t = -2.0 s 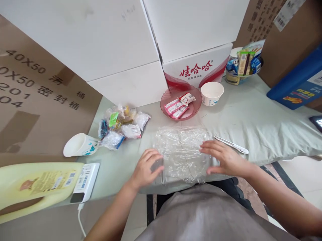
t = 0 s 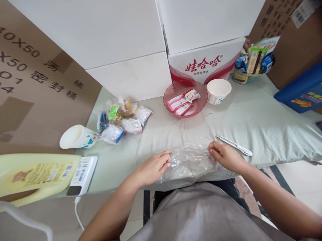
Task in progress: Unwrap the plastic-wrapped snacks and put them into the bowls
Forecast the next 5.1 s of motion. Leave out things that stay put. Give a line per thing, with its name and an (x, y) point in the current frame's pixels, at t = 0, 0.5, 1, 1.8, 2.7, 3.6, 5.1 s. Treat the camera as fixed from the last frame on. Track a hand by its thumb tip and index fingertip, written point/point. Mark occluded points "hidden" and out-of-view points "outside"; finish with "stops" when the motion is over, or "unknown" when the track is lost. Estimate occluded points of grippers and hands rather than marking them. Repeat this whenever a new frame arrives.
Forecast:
clear plastic wrap sheet: (188, 163) (186, 157) (184, 149) (188, 143) (183, 146) (181, 143) (195, 146)
left hand: (168, 162)/(168, 166) (161, 157)/(161, 157) (159, 146)/(161, 146) (179, 149)/(180, 143) (163, 168)/(166, 165) (155, 144)/(155, 143) (195, 175)/(190, 148)
right hand: (211, 150)/(209, 152) (212, 148)/(207, 148) (208, 134)/(205, 135) (206, 133)/(208, 129) (208, 161)/(204, 152) (206, 139)/(203, 136) (201, 142)/(198, 137)

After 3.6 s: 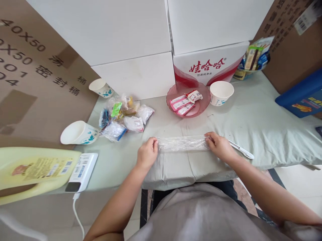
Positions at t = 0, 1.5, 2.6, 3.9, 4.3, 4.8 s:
clear plastic wrap sheet: (182, 143) (197, 146) (197, 142) (199, 142) (196, 139) (217, 103)
left hand: (156, 142)/(157, 141) (195, 174)/(192, 148) (194, 144)/(197, 142) (191, 144)/(199, 140) (190, 142)/(197, 138) (190, 140)/(193, 135)
right hand: (207, 140)/(204, 137) (203, 142)/(199, 137) (200, 153)/(197, 146) (201, 136)/(201, 136) (201, 144)/(196, 139) (218, 109)/(214, 110)

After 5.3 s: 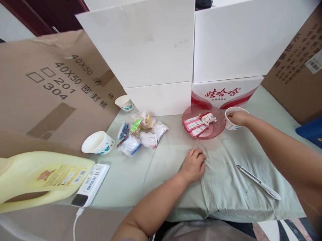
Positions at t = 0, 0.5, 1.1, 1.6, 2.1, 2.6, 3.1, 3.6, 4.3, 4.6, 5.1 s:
clear plastic wrap sheet: (160, 129) (160, 128) (211, 170) (213, 167) (205, 166) (209, 159) (211, 157) (212, 167) (216, 171) (218, 170) (217, 161)
white and dark snack packet: (160, 130) (160, 129) (212, 171) (213, 168) (210, 168) (212, 159) (213, 157) (215, 162) (212, 152) (221, 148) (212, 131)
white utility knife: (258, 182) (245, 172) (248, 172) (241, 168) (263, 176) stops
left hand: (204, 164)/(207, 158) (176, 140)/(173, 131) (205, 173)/(211, 165) (212, 177)/(210, 161) (197, 161)/(194, 159) (186, 158)/(188, 155) (199, 160)/(200, 147) (206, 171)/(209, 167) (205, 176)/(208, 156) (205, 179)/(206, 160) (205, 179)/(204, 162)
right hand: (227, 112)/(231, 116) (247, 170)/(244, 165) (244, 175)/(240, 165) (241, 171)/(235, 165) (213, 175)/(215, 158) (250, 168)/(246, 166) (222, 165)/(223, 151) (224, 185)/(223, 186) (215, 156)/(215, 145) (231, 146)/(226, 144) (219, 130)/(217, 121)

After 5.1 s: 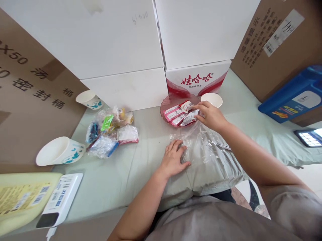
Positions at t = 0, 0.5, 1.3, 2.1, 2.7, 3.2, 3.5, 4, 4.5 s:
clear plastic wrap sheet: (199, 145) (182, 155) (183, 160) (184, 164) (184, 163) (189, 158) (191, 158) (193, 156) (191, 158)
left hand: (188, 163)/(187, 148) (174, 161)/(164, 144) (162, 189)/(164, 183) (157, 158)/(155, 156) (163, 158)/(163, 150) (165, 151)/(168, 149) (166, 151)/(170, 150) (186, 161)/(187, 155) (189, 172)/(193, 157)
right hand: (196, 115)/(193, 108) (194, 169)/(193, 150) (217, 184)/(210, 169) (211, 154)/(209, 149) (209, 162)/(203, 154) (217, 162)/(207, 152) (218, 161)/(212, 148) (217, 161)/(212, 148) (200, 163)/(197, 149)

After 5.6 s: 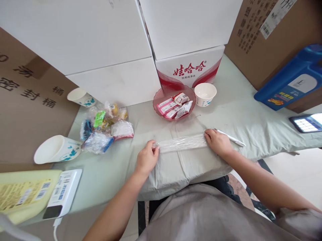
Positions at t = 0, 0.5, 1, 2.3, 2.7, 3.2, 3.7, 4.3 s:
clear plastic wrap sheet: (181, 143) (185, 145) (197, 157) (189, 147) (191, 145) (189, 144) (188, 140) (201, 100)
left hand: (157, 147)/(155, 143) (180, 152)/(181, 144) (199, 181)/(204, 161) (189, 158)/(192, 153) (183, 150)/(190, 149) (185, 152)/(188, 153) (185, 148)/(188, 145) (179, 143)/(181, 142)
right hand: (206, 134)/(205, 134) (207, 144)/(208, 144) (208, 168)/(198, 165) (189, 143)/(183, 136) (197, 162)/(193, 153) (192, 143)/(190, 143) (191, 131)/(192, 131) (202, 103)/(199, 102)

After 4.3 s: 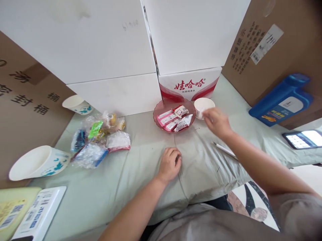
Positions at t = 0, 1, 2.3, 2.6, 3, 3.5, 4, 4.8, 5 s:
clear plastic wrap sheet: (119, 140) (116, 139) (185, 158) (176, 153) (178, 155) (183, 156) (183, 167) (192, 163) (194, 163)
red and white snack packet: (119, 141) (117, 141) (185, 160) (182, 159) (182, 156) (184, 157) (187, 158) (194, 122) (187, 114)
white utility knife: (226, 151) (222, 149) (216, 154) (222, 154) stops
left hand: (178, 157)/(181, 156) (136, 146)/(133, 135) (176, 152)/(176, 151) (165, 147)/(161, 144) (158, 153)/(165, 151) (179, 164)/(181, 165) (178, 164)/(184, 153) (179, 166)/(177, 142) (179, 167)/(177, 142)
right hand: (203, 117)/(199, 116) (220, 145)/(217, 142) (218, 154)/(214, 153) (183, 162)/(183, 146) (209, 152)/(203, 155) (194, 165)/(189, 156) (191, 181)/(194, 184) (194, 126)/(192, 113) (187, 113)/(184, 112)

